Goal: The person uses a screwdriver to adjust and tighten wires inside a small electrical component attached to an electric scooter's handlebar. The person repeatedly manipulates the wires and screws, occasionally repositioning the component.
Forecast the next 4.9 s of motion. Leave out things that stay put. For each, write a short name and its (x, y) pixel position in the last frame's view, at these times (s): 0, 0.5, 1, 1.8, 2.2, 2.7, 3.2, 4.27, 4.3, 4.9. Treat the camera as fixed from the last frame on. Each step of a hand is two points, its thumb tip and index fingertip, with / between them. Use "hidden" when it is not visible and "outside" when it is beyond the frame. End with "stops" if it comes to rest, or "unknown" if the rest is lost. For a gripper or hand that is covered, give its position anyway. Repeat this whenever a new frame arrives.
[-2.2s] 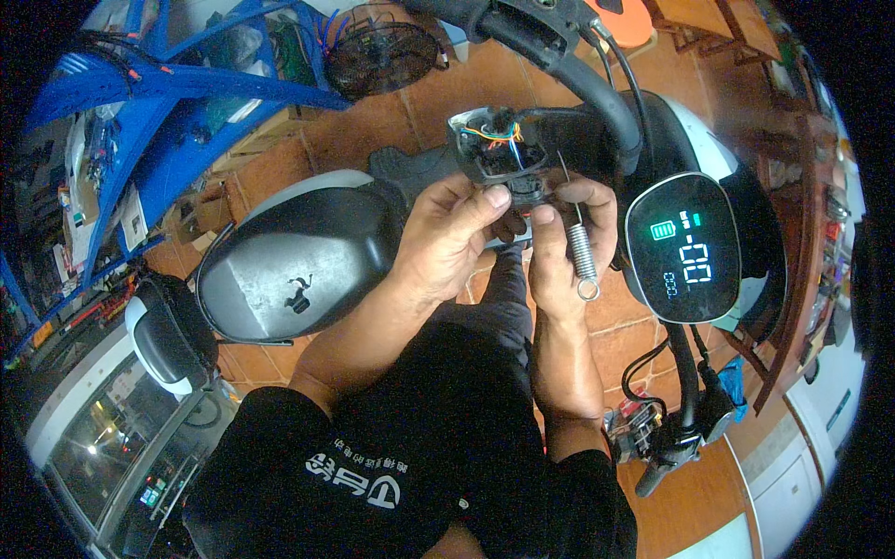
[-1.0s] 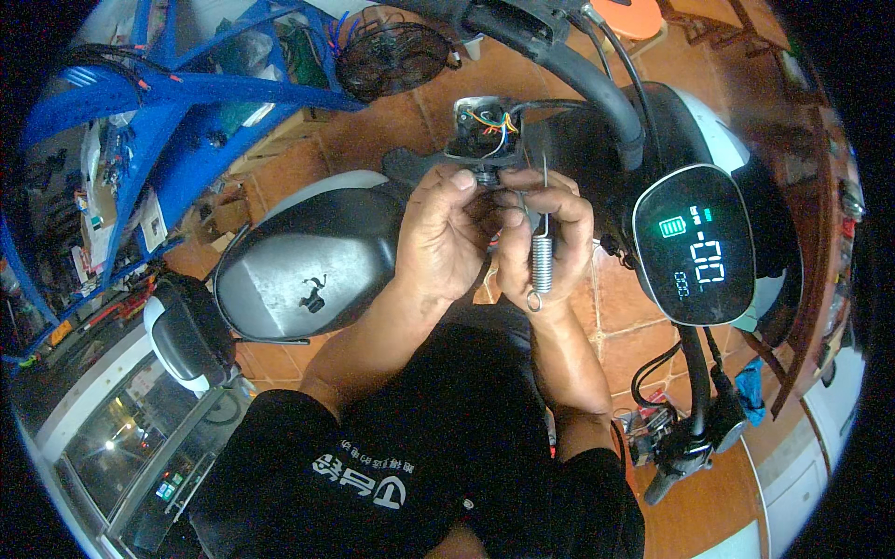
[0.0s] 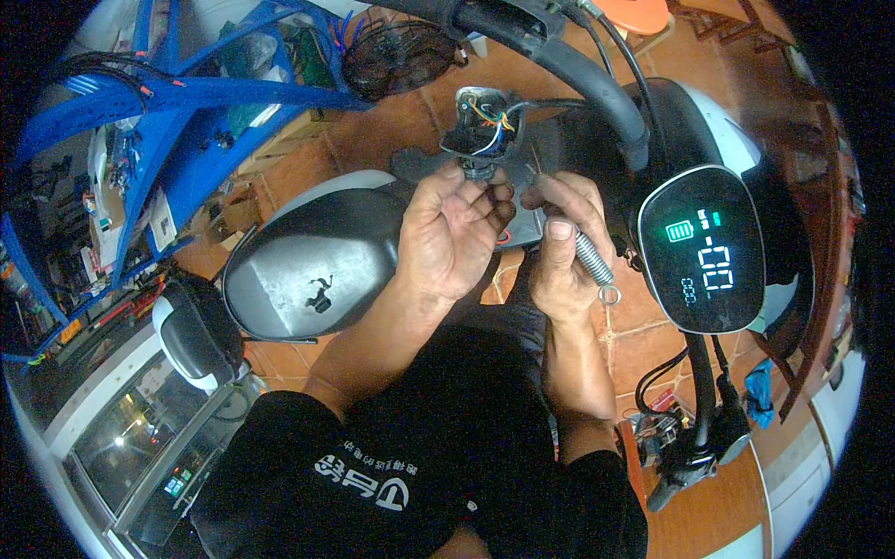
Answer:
black handlebar switch assembly with colored wires: (481, 133) (481, 128) (477, 130) (473, 134) (477, 133) (478, 120) (478, 119) (484, 117) (485, 115) (489, 106)
metal spring tool with flat tip: (585, 249) (581, 210) (564, 217) (531, 249) (571, 264) (536, 216) (486, 177) hidden hidden (540, 179)
left hand: (444, 168)/(476, 158) (441, 163)/(485, 155) (436, 167)/(478, 137) (441, 173)/(459, 159) (429, 171)/(458, 149) (424, 158)/(466, 143) (435, 155)/(456, 144) (442, 139)/(459, 135) (443, 138)/(460, 135) (446, 128)/(457, 132)
right hand: (544, 215)/(539, 186) (529, 195)/(539, 189) (515, 195)/(532, 191) (487, 207)/(509, 207) (510, 243)/(530, 221) (527, 246)/(543, 192) (514, 226)/(499, 179) (506, 194)/(490, 172) (506, 192)/(489, 171) (545, 203)/(534, 176)

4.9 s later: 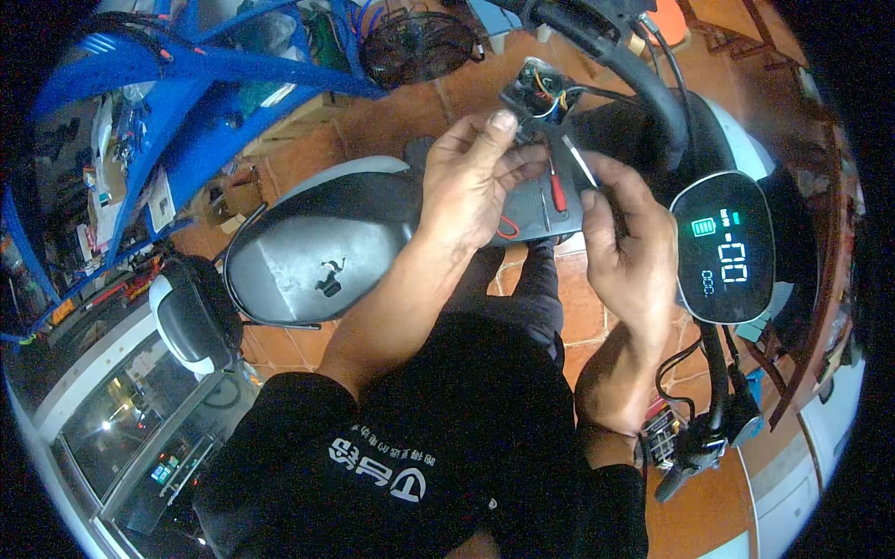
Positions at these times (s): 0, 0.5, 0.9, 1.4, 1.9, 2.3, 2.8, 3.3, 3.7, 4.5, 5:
black handlebar switch assembly with colored wires: (540, 98) (536, 115) (559, 144) (611, 155) (603, 150) (602, 158) (607, 164) (611, 152) (615, 146) (606, 154) (604, 142)
metal spring tool with flat tip: (587, 170) (575, 190) (628, 194) (646, 184) (618, 180) (617, 177) (617, 176) (617, 174) (618, 173) (608, 166) (602, 162)
left hand: (500, 113)/(504, 120) (501, 133)/(524, 133) (547, 184)/(539, 168) (607, 179)/(640, 131) (604, 178)/(623, 142) (599, 185)/(635, 140) (595, 179)/(627, 153) (597, 163)/(637, 127) (602, 158)/(640, 120) (591, 158)/(634, 132) (594, 146)/(630, 116)
right hand: (591, 193)/(582, 167) (529, 182)/(555, 158) (590, 191)/(610, 165) (622, 178)/(637, 151) (625, 228)/(629, 188) (633, 232)/(630, 190) (637, 236)/(631, 194) (629, 217)/(627, 174) (619, 193)/(624, 156) (622, 207)/(620, 167) (602, 177)/(608, 143)

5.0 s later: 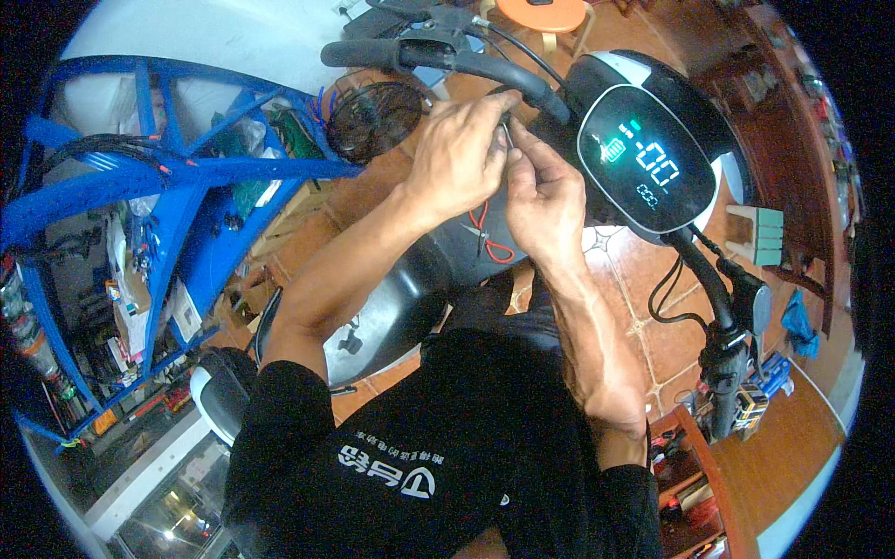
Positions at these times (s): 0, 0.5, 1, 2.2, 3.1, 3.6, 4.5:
black handlebar switch assembly with colored wires: (503, 126) (489, 135) (472, 142) (462, 144) stops
metal spring tool with flat tip: (509, 141) (543, 143) (539, 157) (523, 198) (505, 196) (496, 190) (544, 154)
left hand: (498, 133)/(512, 96) (495, 148)/(493, 118) (454, 177)/(431, 146) (459, 159)/(494, 141) (455, 151)/(489, 139) (446, 152)/(484, 141) (458, 162)/(492, 155)
right hand: (512, 152)/(508, 125) (524, 145)/(522, 127) (505, 157)/(506, 137) (506, 178)/(510, 167) (495, 179)/(498, 167) (488, 189)/(490, 168) (543, 188)/(540, 164)

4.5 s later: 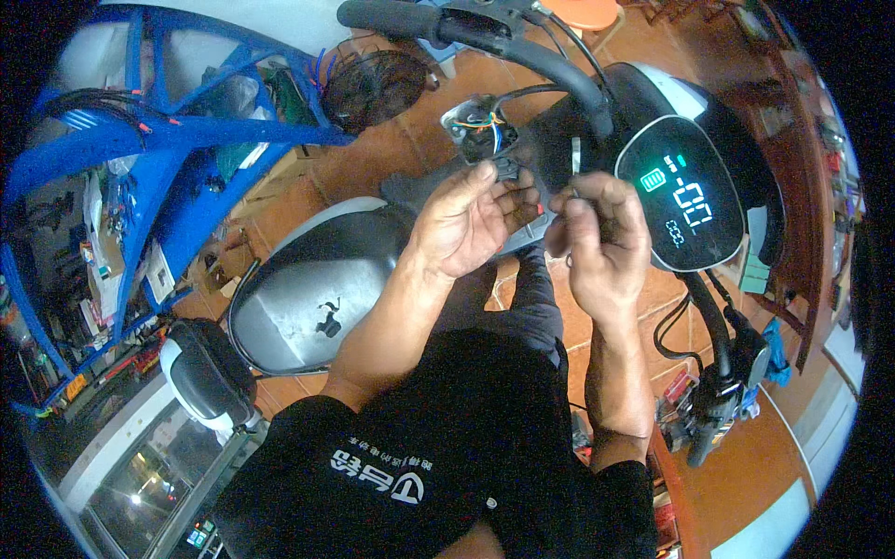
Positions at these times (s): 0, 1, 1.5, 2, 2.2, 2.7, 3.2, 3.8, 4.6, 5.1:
metal spring tool with flat tip: (576, 170) (584, 203) (573, 212) (564, 197) (568, 161) (549, 219) (570, 162) (592, 207) (574, 211) (583, 187)
left hand: (478, 161)/(516, 157) (463, 168)/(499, 169) (469, 172)/(498, 165) (472, 176)/(498, 165) (477, 172)/(500, 167) (472, 161)/(488, 154) (476, 173)/(500, 169) (448, 162)/(481, 157) (458, 160)/(491, 170) (461, 159)/(498, 170)
right hand: (568, 207)/(570, 180) (541, 199)/(545, 185) (533, 199)/(534, 186) (530, 196)/(522, 181) (533, 169)/(527, 171) (516, 196)/(510, 179) (529, 177)/(528, 176) (541, 195)/(546, 192) (527, 197)/(529, 190) (533, 184)/(535, 178)

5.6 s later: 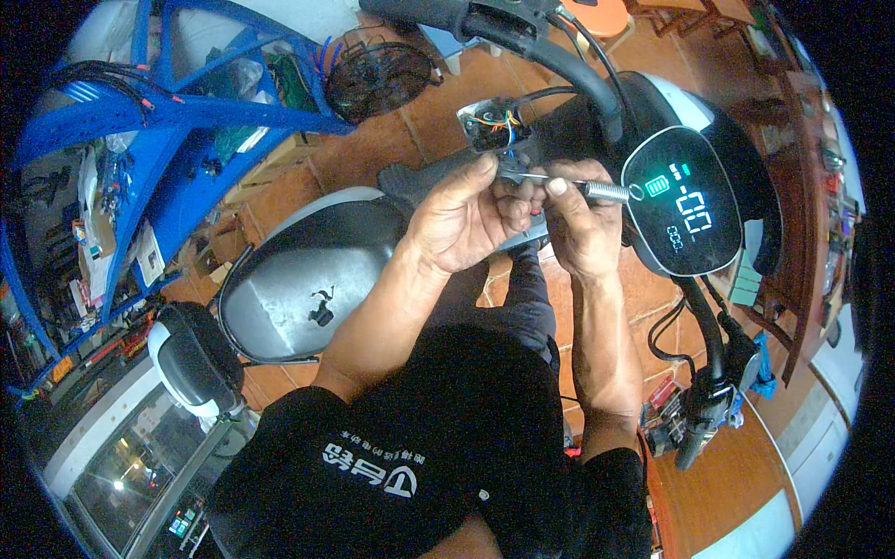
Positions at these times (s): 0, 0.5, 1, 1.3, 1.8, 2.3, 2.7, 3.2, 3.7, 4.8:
metal spring tool with flat tip: (596, 190) (557, 245) (646, 257) (597, 222) (599, 241) (632, 260) (556, 219) (606, 237) (596, 246) (585, 250)
left hand: (476, 153)/(524, 162) (484, 155)/(520, 154) (472, 145)/(507, 154) (488, 149)/(526, 157) (487, 153)/(524, 160) (499, 141)/(541, 149) (482, 142)/(520, 142) (485, 150)/(530, 154) (489, 154)/(523, 162) (489, 163)/(522, 164)
right hand: (547, 188)/(550, 180) (538, 226)/(533, 196) (599, 209)/(605, 204) (556, 195)/(567, 189) (557, 203)/(576, 201) (593, 205)/(599, 198) (533, 194)/(555, 159) (567, 205)/(568, 190) (556, 216)/(553, 201) (552, 212)/(553, 197)

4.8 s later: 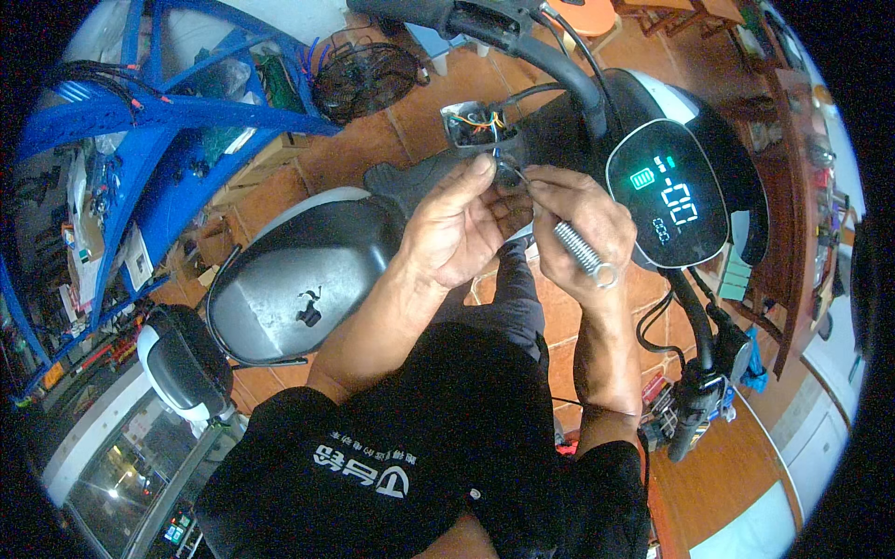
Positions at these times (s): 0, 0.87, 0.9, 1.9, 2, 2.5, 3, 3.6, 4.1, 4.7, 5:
black handlebar switch assembly with colored wires: (478, 130) (486, 137) (485, 137) (481, 135) (484, 134) (493, 143) (544, 160) (539, 164) (529, 170) (556, 157) (563, 143)
metal spring tool with flat tip: (572, 243) (600, 190) (601, 190) (637, 208) (629, 232) (600, 204) (617, 203) (593, 228) (579, 131) (629, 189) (589, 150)
left hand: (476, 158)/(508, 159) (479, 166)/(507, 168) (478, 166)/(507, 169) (465, 149)/(504, 162) (465, 149)/(509, 159) (485, 192)/(506, 174) (541, 186)/(549, 134) (550, 179)/(542, 136) (525, 195)/(543, 131) (561, 168)/(580, 161) (569, 127)/(585, 139)
right hand: (538, 206)/(539, 191) (544, 185)/(541, 180) (544, 185)/(541, 180) (590, 187)/(586, 181) (581, 188)/(578, 179) (538, 172)/(553, 157) (564, 172)/(564, 156) (581, 249)/(620, 154) (541, 186)/(556, 157) (601, 185)/(617, 151) (606, 208)/(605, 165)

